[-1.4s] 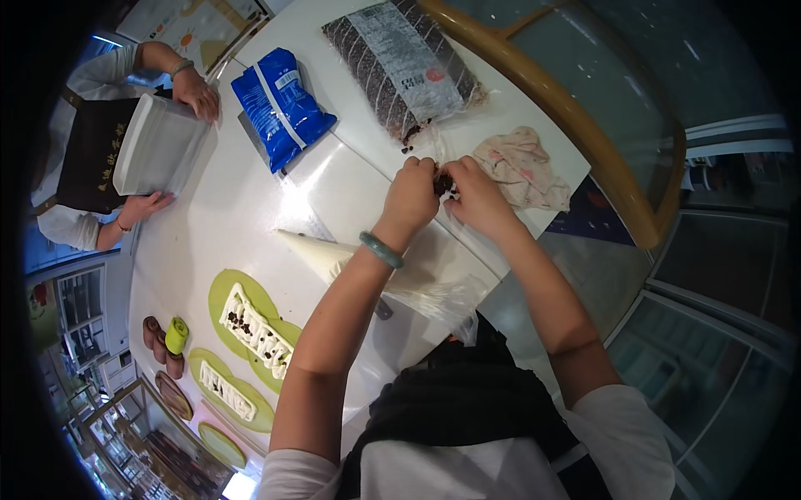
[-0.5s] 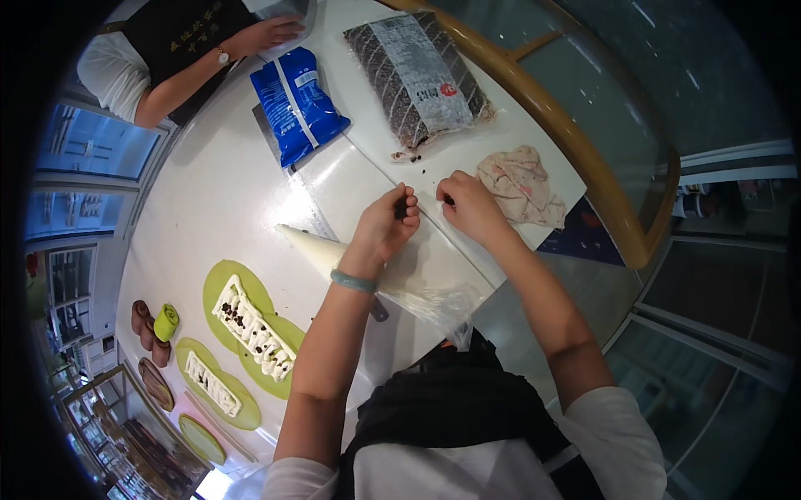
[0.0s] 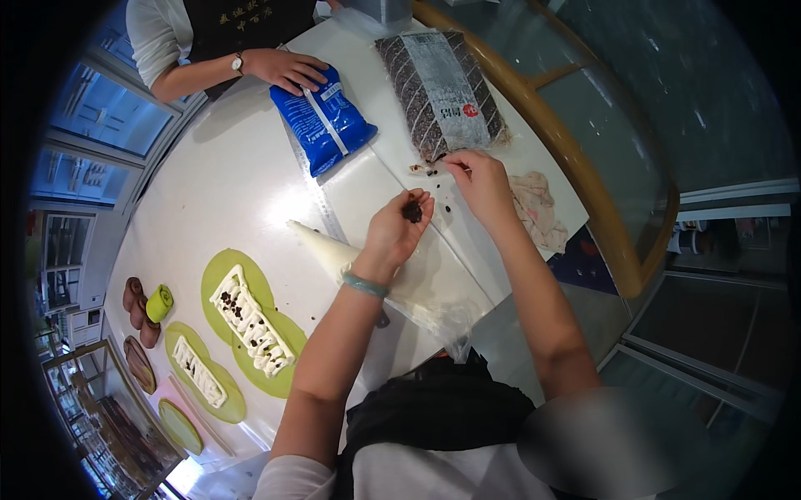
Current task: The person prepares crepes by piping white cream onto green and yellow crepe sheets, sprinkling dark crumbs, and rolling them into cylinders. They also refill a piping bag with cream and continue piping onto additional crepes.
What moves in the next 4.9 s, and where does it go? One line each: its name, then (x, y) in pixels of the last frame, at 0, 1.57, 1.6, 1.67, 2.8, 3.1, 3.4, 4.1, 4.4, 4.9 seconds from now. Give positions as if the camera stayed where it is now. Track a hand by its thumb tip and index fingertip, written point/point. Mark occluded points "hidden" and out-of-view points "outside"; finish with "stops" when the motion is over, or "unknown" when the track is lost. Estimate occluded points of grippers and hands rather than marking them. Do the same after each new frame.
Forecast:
handful of dark beans: (412, 211) (401, 210) (395, 214) (381, 221) (204, 379) stops
left hand: (404, 189)/(418, 192) (386, 187)/(408, 182) (380, 189)/(402, 183) (366, 199)/(387, 191) (195, 349)/(196, 342) (192, 360)/(196, 349) (186, 358)/(172, 338) (224, 398)/(220, 400) (222, 397)/(219, 399) (242, 391)/(211, 372)
right hand: (450, 165)/(448, 161) (411, 206)/(397, 192) (405, 211)/(389, 197) (389, 215)/(374, 205) (258, 397)/(248, 388) (236, 396)/(228, 389) (194, 359)/(183, 348) (205, 379)/(202, 379) (203, 373)/(200, 374) (180, 360)/(176, 359)

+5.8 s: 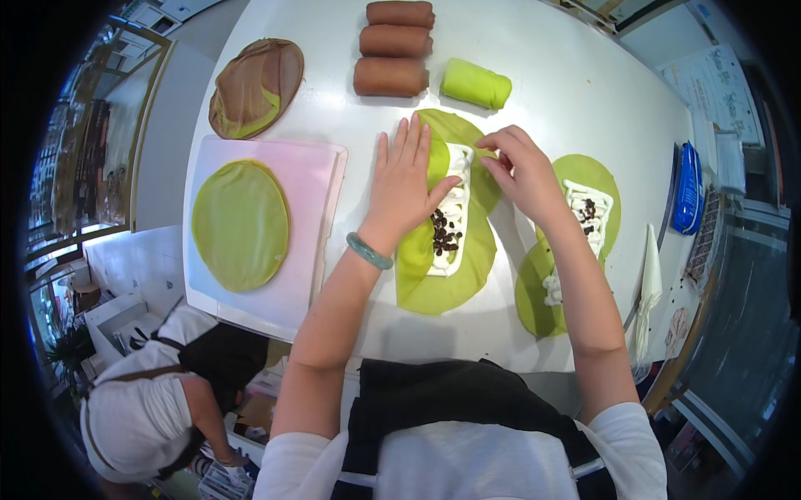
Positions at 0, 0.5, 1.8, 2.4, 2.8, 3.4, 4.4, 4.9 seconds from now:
green crepe with cream filling: (448, 210) (436, 224) (434, 210) (431, 213) (431, 212) (433, 199) (436, 189) (439, 167)
left hand: (452, 173)/(424, 124) (488, 229)/(486, 232) (446, 161)/(450, 157) (419, 234)/(419, 175) (418, 281)/(417, 223) (396, 257)/(396, 252) (405, 233)/(408, 210) (418, 193)/(418, 161)
right hand: (483, 166)/(480, 152) (489, 255)/(497, 255) (442, 189)/(453, 188) (422, 263)/(457, 194) (422, 295)/(443, 226) (452, 267)/(456, 264) (449, 241)/(453, 219) (448, 195)/(458, 166)

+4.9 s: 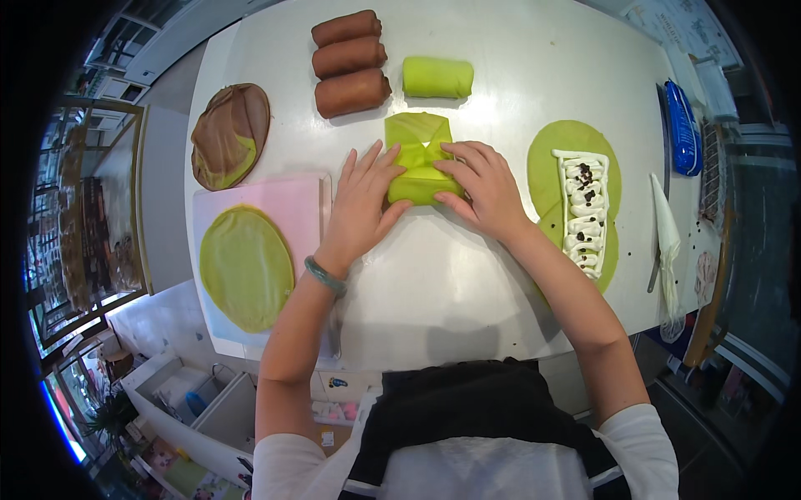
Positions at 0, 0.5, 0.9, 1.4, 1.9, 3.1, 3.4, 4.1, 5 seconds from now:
green crepe with cream filling: (422, 169) (422, 149) (421, 141) (428, 152) (440, 83) (435, 77) stops
left hand: (408, 199)/(400, 167) (399, 143)/(391, 126) (410, 164)/(396, 127) (415, 164)/(406, 123) (407, 102)/(421, 61) (539, 276)/(528, 272) (584, 272)/(564, 253) (587, 223)/(535, 168) (604, 241)/(600, 242)
right hand: (438, 194)/(440, 163) (435, 155)/(439, 128) (434, 152)/(437, 119) (437, 163)/(435, 126) (464, 99)/(445, 59) (543, 243)/(546, 241) (590, 243)/(587, 239) (572, 182)/(573, 178) (604, 265)/(609, 263)

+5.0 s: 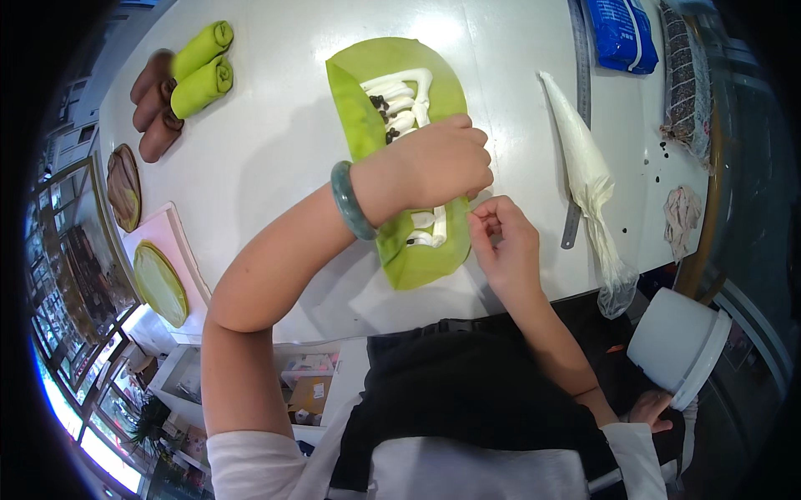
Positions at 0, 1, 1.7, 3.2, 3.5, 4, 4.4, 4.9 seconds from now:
green crepe with cream filling: (407, 156) (394, 152) (398, 160) (390, 134) (388, 124) (384, 101) (369, 78) (378, 33)
left hand: (461, 188)/(455, 190) (385, 102)/(392, 98) (411, 223)/(387, 149) (379, 201)/(371, 176) (391, 200)/(378, 158) (367, 121)/(358, 89) (351, 67)/(340, 57) (367, 63)/(353, 26)
right hand: (468, 220)/(476, 218) (403, 152)/(418, 146) (413, 246)/(418, 147) (431, 195)/(431, 171) (428, 174)/(425, 146) (418, 112)/(414, 81) (399, 108)/(390, 64) (407, 55)/outside

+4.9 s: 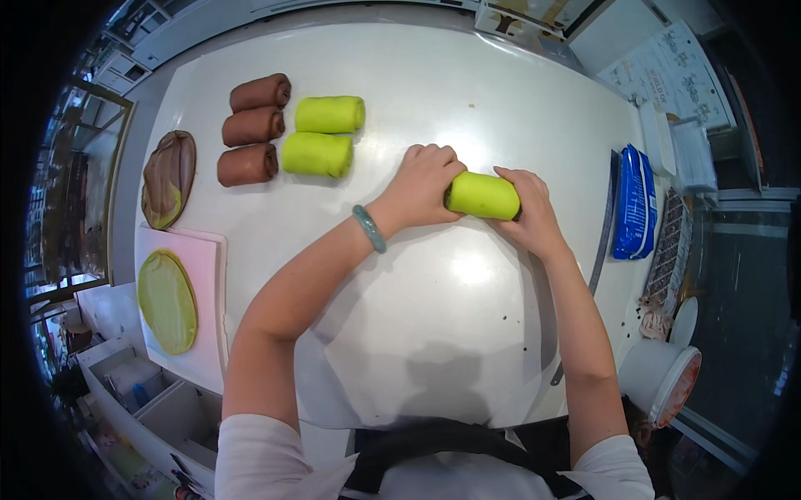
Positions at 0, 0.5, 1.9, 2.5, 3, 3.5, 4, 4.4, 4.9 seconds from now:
green crepe with cream filling: (483, 196) (344, 69) (345, 78) stops
stack of green crepes: (168, 301) (168, 301) (178, 286) (186, 297) (182, 305) (182, 329) (232, 307) (222, 252) (222, 252)
left hand: (462, 214)/(462, 175) (321, 80)/(333, 53) (196, 338)/(180, 322) (156, 288)/(152, 281) (156, 299)/(151, 285) (166, 345)/(157, 324) (179, 290)/(190, 273) (170, 322)/(165, 309) (188, 339)/(184, 336)
right hand: (490, 218)/(502, 164) (361, 85)/(352, 49) (215, 320)/(195, 307) (170, 265)/(156, 249) (175, 272)/(155, 266) (181, 313)/(164, 310) (218, 270)/(225, 249) (213, 325)/(201, 313) (208, 341)/(199, 333)

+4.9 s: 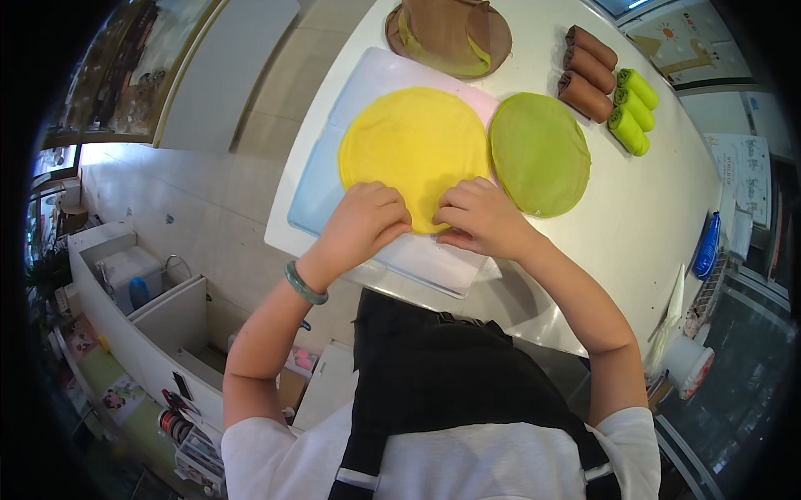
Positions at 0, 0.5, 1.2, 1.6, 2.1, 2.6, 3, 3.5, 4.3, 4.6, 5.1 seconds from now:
pink and blue cutting board: (403, 174) (405, 174) (417, 192) (414, 214) stops
single yellow crepe: (414, 157) (410, 160) (419, 189) (418, 210) (418, 208) (420, 221) (436, 263) (575, 353) (610, 225) stops
stack of yellow crepes: (414, 159) (410, 161) (416, 190) (416, 206) stops
left hand: (406, 230)/(400, 224) (353, 135)/(345, 115) (336, 178)/(324, 174) (346, 181)/(340, 168) (387, 158)/(385, 148) (396, 191)/(394, 174) (400, 278)/(411, 261) (535, 366)/(555, 354) (600, 159)/(599, 151) (437, 224)/(440, 212) (404, 250)/(405, 236)
right hand: (445, 238)/(446, 226) (445, 149)/(450, 126) (419, 130)/(428, 118) (403, 145)/(402, 135) (409, 148)/(410, 139) (438, 180)/(436, 168) (474, 257)/(464, 245) (603, 364)/(600, 352) (638, 190)/(640, 185) (531, 265)/(535, 252) (458, 251)/(460, 240)

